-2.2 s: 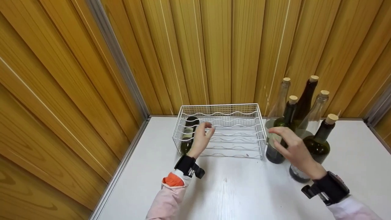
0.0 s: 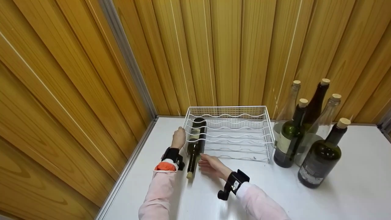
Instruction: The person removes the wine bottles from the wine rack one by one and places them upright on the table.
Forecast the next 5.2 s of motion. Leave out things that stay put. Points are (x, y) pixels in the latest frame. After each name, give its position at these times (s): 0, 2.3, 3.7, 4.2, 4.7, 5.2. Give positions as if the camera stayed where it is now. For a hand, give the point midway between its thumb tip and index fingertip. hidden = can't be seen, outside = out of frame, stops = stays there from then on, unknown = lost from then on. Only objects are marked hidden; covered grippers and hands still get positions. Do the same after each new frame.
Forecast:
green wine bottle with pale picture label: (195, 141) (202, 142) (223, 156) (232, 162) (239, 161) (244, 162)
right hand: (203, 159) (206, 163) (243, 176) (259, 179) (271, 177) (280, 178)

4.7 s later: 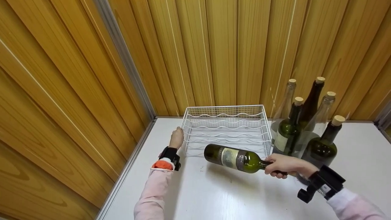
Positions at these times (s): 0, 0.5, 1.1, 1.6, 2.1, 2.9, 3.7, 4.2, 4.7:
green wine bottle with pale picture label: (237, 159) (242, 160) (244, 160) (247, 162) (250, 168) (253, 165) (252, 156) (260, 158) (262, 157)
right hand: (269, 175) (278, 175) (281, 174) (283, 176) (283, 180) (284, 146) (283, 139) (278, 128) (279, 127)

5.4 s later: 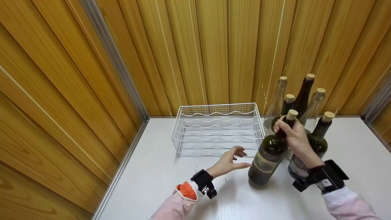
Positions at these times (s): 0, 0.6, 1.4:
green wine bottle with pale picture label: (270, 154) (284, 152) (284, 152)
left hand: (251, 160) (243, 157) (243, 159)
right hand: (281, 124) (291, 124) (289, 125)

